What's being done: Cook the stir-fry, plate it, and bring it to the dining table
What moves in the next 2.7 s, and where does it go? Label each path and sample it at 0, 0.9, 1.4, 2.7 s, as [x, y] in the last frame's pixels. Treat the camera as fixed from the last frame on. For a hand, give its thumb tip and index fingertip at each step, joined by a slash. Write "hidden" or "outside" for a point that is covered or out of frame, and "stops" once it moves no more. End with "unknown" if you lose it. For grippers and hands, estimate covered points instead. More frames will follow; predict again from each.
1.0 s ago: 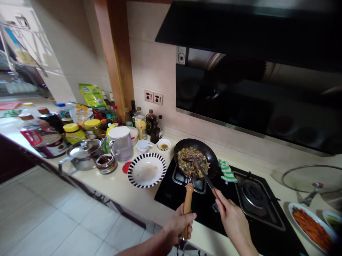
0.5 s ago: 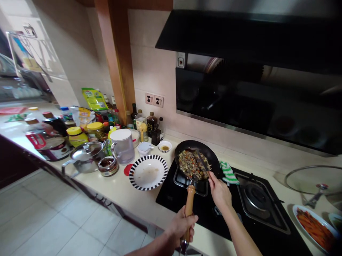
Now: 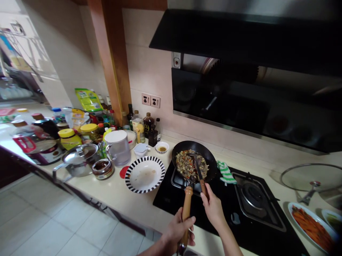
right hand: [205, 192]/[206, 183] [195, 245]/outside [196, 244]/outside [216, 207]/[219, 210]

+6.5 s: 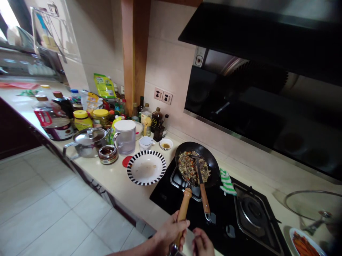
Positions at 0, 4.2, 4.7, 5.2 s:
metal spatula with wooden handle: [201, 183] [217, 176] [228, 180] [218, 182]
large bowl with black-and-white striped rim: [146, 168] [183, 165] [171, 159] [168, 158]
left hand: [191, 219]/[184, 221] [176, 169]/[173, 163] [162, 169]/[163, 160] [158, 168]/[160, 161]
right hand: [194, 229]/[190, 232] [256, 219]/[234, 188] [243, 183]/[242, 187] unknown

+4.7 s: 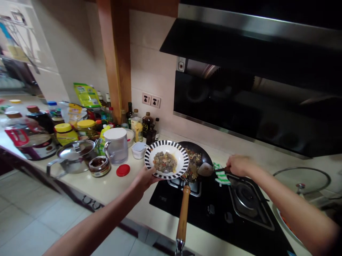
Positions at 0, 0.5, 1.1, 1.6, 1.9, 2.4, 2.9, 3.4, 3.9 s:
metal spatula with wooden handle: [219, 170] [211, 174] [203, 179] [214, 172] [210, 171] [216, 158] [215, 164] [208, 172] [205, 180]
large bowl with black-and-white striped rim: [166, 160] [162, 159] [166, 160] [169, 158] [177, 160] [173, 161] [156, 161] [152, 158] [155, 160]
left hand: [158, 171]/[158, 163] [154, 171]/[155, 164] [157, 171]/[158, 164] [163, 166]/[161, 160] [169, 167]/[166, 160] [165, 170]/[164, 163] [149, 174]/[149, 166] [143, 173]/[143, 167] [146, 173]/[146, 166]

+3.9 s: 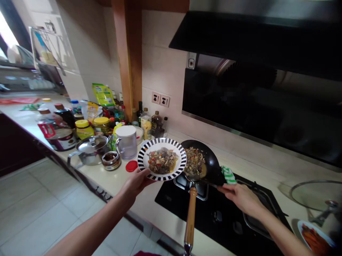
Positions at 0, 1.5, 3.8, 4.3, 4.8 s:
metal spatula with wooden handle: [213, 184] [211, 170] [211, 180] [217, 174] [216, 161]
large bowl with black-and-white striped rim: [162, 159] [182, 159] hidden [170, 161] hidden
left hand: [153, 171]/[153, 164] [174, 167]/[171, 159] unknown
right hand: [227, 191]/[221, 185] [234, 186]/[224, 175] [220, 188]/[217, 183] [233, 184]/[229, 178] [234, 173]/[230, 165]

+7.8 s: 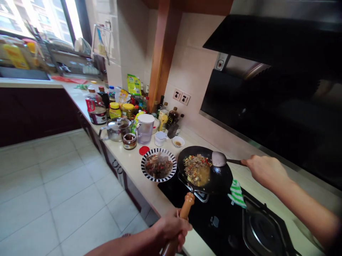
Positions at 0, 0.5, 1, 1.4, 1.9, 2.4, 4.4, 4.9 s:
black wok with wooden handle: hidden [196, 172] [182, 173] [177, 168] [176, 165] [178, 167] [181, 170] [181, 173]
metal spatula with wooden handle: [234, 161] [212, 156] [201, 164] [183, 170] [172, 162] [186, 158] [187, 158] [195, 156]
right hand: [257, 163]/[243, 164] [237, 160]/[220, 158] [225, 149]/[217, 155] [195, 147]/[195, 155] [185, 148]/[185, 155] [201, 142]/[195, 149] [200, 150]/[194, 150] [211, 145]/[204, 148]

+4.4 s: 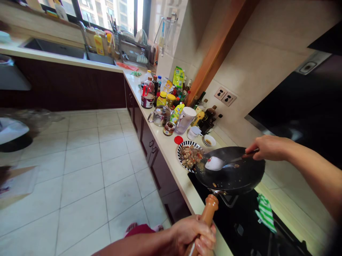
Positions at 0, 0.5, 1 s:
metal spatula with wooden handle: [235, 160] [249, 161] [246, 165]
right hand: [256, 156]/[244, 154] [278, 156]/[264, 156] [268, 161]/[260, 160]

